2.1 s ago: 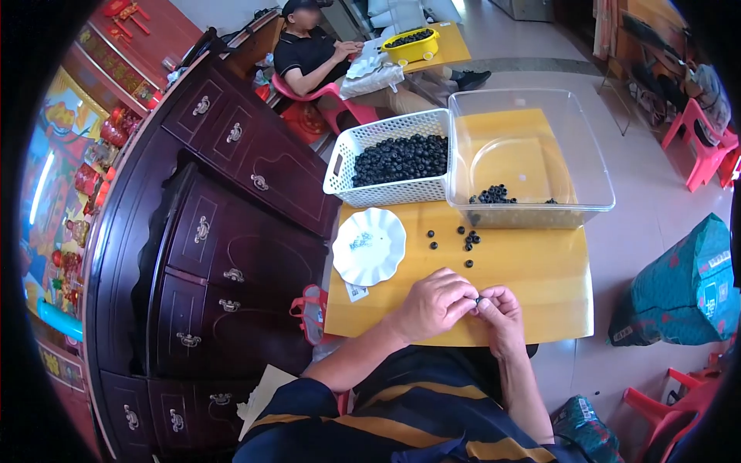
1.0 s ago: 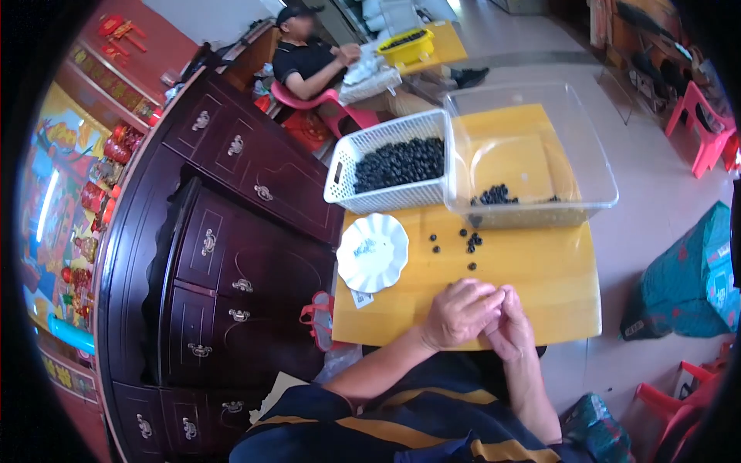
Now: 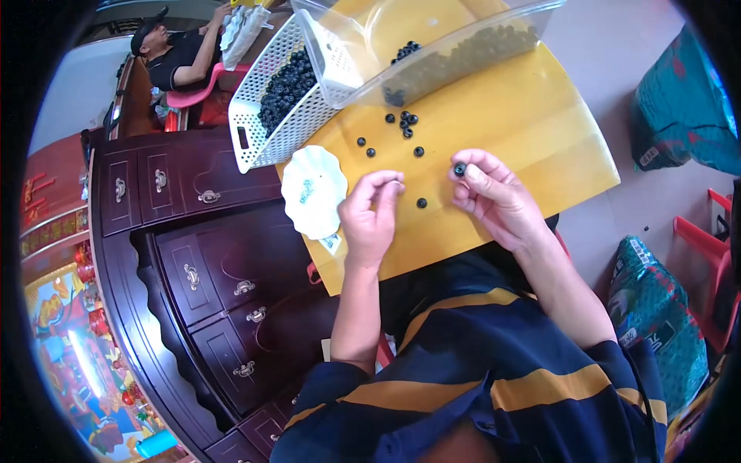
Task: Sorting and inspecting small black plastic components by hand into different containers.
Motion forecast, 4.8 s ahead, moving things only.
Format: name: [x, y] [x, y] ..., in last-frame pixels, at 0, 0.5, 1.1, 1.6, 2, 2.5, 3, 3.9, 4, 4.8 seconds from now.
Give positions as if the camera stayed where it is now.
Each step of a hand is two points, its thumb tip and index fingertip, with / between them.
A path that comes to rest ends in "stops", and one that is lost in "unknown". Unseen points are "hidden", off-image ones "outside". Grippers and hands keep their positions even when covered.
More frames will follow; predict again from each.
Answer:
round black plastic cap: [460, 169] [447, 180] [446, 182] [446, 185] [445, 184] [440, 227] [436, 224] hidden hidden hidden
round black plastic cap: [390, 118] [390, 118] [390, 118] [390, 118] [390, 118] [390, 118] [390, 118] [390, 118] [390, 118] [418, 183]
left hand: [397, 184]/[396, 176] [414, 202]/[404, 184] [431, 195]/[426, 186] [440, 193]/[434, 186] [441, 192]/[433, 186] [450, 247]/[445, 210] [441, 233]/[431, 217] [357, 132]/[354, 119] [371, 135]/[367, 121] [414, 189]/[414, 176]
right hand: [473, 170]/[458, 159] [458, 179]/[447, 167] [457, 182]/[446, 172] [457, 184]/[446, 173] [458, 182]/[446, 171] [449, 221]/[445, 200] [444, 220]/[448, 206] [446, 205]/[444, 199] [445, 205]/[443, 199] [444, 190]/[437, 187]

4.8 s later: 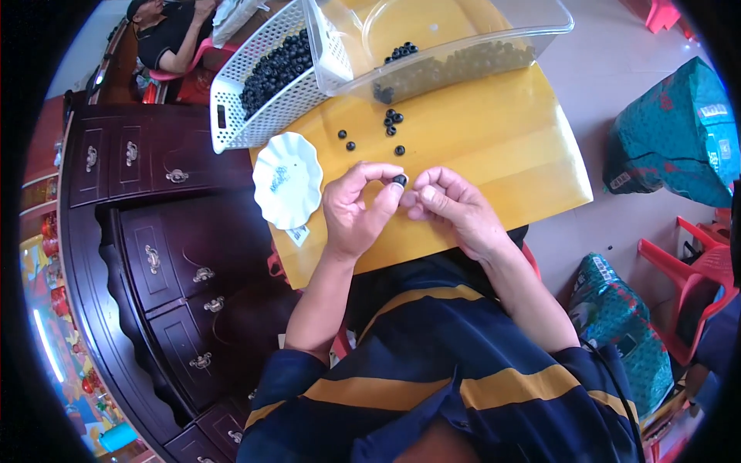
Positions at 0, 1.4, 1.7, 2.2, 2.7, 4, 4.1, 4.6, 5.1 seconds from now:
round black plastic cap: [399, 181] [419, 197] [415, 200] [432, 185] [432, 184] [434, 179] [433, 179] [426, 188] [416, 197]
small black plastic insert: hidden hidden hidden [396, 195] [383, 177] stops
left hand: [393, 187]/[395, 174] [404, 207]/[391, 193] [407, 204]/[396, 190] [390, 200]/[378, 182] [371, 184]/[368, 163] [279, 192]/[280, 189] [278, 192]/[279, 188] [279, 192]/[284, 182] [395, 207]/[392, 198]
right hand: [424, 191]/[416, 187] [425, 197]/[427, 190] [422, 200]/[425, 193] [436, 185]/[437, 180] [440, 181]/[439, 174] [441, 180]/[433, 165] [439, 179]/[432, 165] [436, 187]/[426, 172] [426, 197]/[415, 181]

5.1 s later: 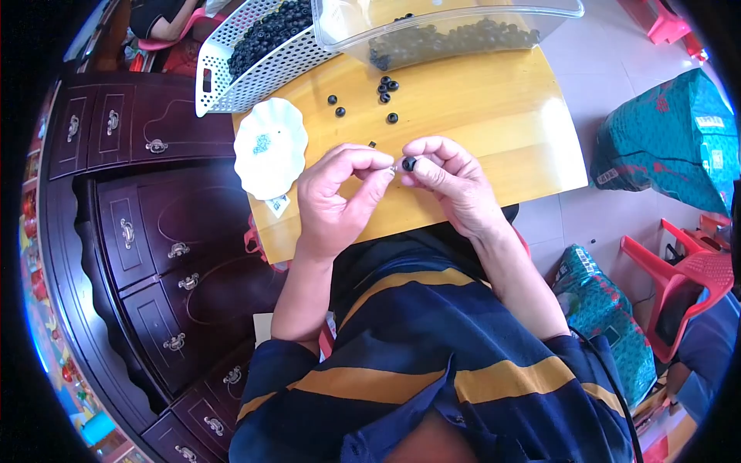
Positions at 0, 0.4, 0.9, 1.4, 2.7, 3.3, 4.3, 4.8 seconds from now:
round black plastic cap: [409, 163] [405, 171] [398, 187] [416, 164] [414, 160] [409, 167] [408, 181] [386, 164]
small black plastic insert: [373, 144] [373, 144] [373, 144] [373, 144] [406, 160] [404, 169] hidden hidden
left hand: [386, 172]/[384, 162] [394, 172]/[390, 166] [400, 199]/[386, 190] [369, 162]/[366, 147] [404, 164]/[401, 156] [400, 174]/[394, 170] [416, 194]/[418, 174] [389, 171]/[387, 156]
right hand: [420, 164]/[409, 148] [416, 168]/[407, 160] [407, 186]/[396, 178] [431, 163]/[417, 152] [426, 159]/[417, 148] [417, 167]/[411, 159] [418, 181]/[424, 161] [411, 188]/[412, 171]

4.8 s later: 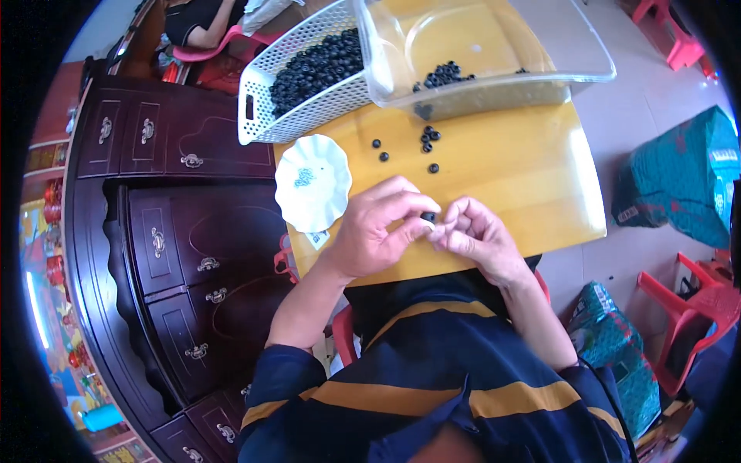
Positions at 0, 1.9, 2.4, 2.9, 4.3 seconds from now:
clear plastic bin: [480, 56] [480, 56] [480, 56] [471, 42] [472, 35]
left hand: [430, 225]/[430, 210] [443, 84]/[428, 86] [442, 83]/[425, 85] [458, 94]/[453, 108] [527, 106]/[517, 113]
right hand: [448, 239]/[449, 222] [443, 126]/[426, 127] [443, 125]/[426, 124] [441, 122]/[426, 122] [448, 117]/[430, 123]

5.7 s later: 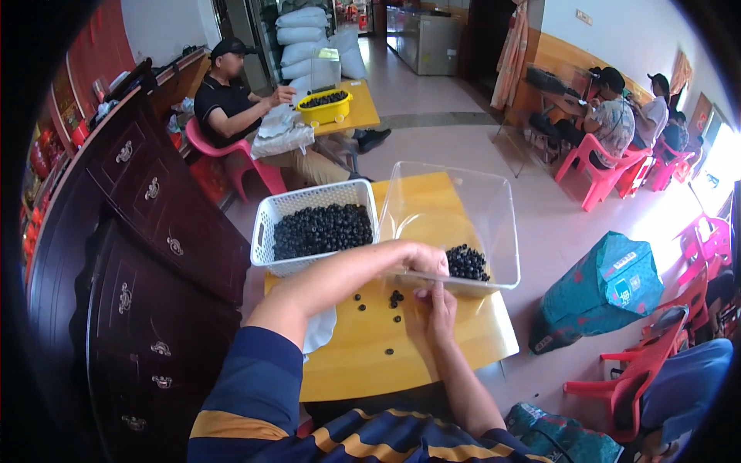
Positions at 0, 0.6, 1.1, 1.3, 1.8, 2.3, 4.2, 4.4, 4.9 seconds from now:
clear plastic bin: [448, 229] [441, 238] [441, 238] [441, 238] [441, 238] [442, 243] stops
handful of small black plastic parts: hidden [340, 259] [365, 289] [374, 299] [391, 318] stops
cluster of black plastic caps: [396, 299] [393, 299] hidden hidden hidden [418, 322] stops
left hand: [439, 277]/[428, 281] [356, 235]/[353, 255] [397, 311]/[388, 313] [404, 317]/[394, 312] [385, 335]/[383, 312] [366, 333]/[371, 316] [320, 348]/[320, 338] [296, 323]/[295, 314] [303, 314]/[305, 307]
right hand: [433, 283]/[417, 296] [396, 301]/[395, 293] [411, 324]/[405, 312] [418, 333]/[415, 316] [407, 334]/[421, 305] [422, 283]/[420, 277] [442, 293]/[441, 278] [431, 324]/[429, 318] [439, 325]/[439, 318]

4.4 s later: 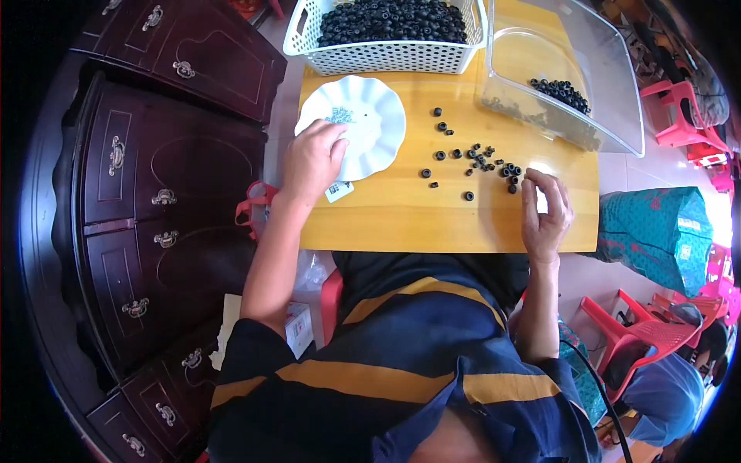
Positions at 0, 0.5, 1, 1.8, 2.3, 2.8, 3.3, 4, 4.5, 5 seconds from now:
round black plastic cap: [512, 189] [512, 189] [518, 187] [509, 230] [499, 263] [519, 225] [505, 222] [486, 243] stops
small black plastic insert: [434, 185] [434, 185] [434, 185] [434, 185] [434, 185] [431, 173] [449, 196] [480, 237] [479, 241] hidden
left hand: [344, 139]/[345, 126] [354, 128]/[360, 118] [385, 152]/[389, 143] [495, 230]/[496, 224] [490, 255]/[485, 249] [425, 178]/[428, 166] [433, 185]/[436, 186] [474, 235]/[474, 233] [472, 240]/[474, 237] [470, 245]/[468, 244]
right hand: [530, 183]/[532, 174] [531, 187]/[533, 178] [517, 193]/[524, 190] [500, 233]/[502, 218] [491, 253]/[488, 244] [519, 219]/[512, 203] [506, 212]/[500, 201] [484, 233]/[476, 213] stops

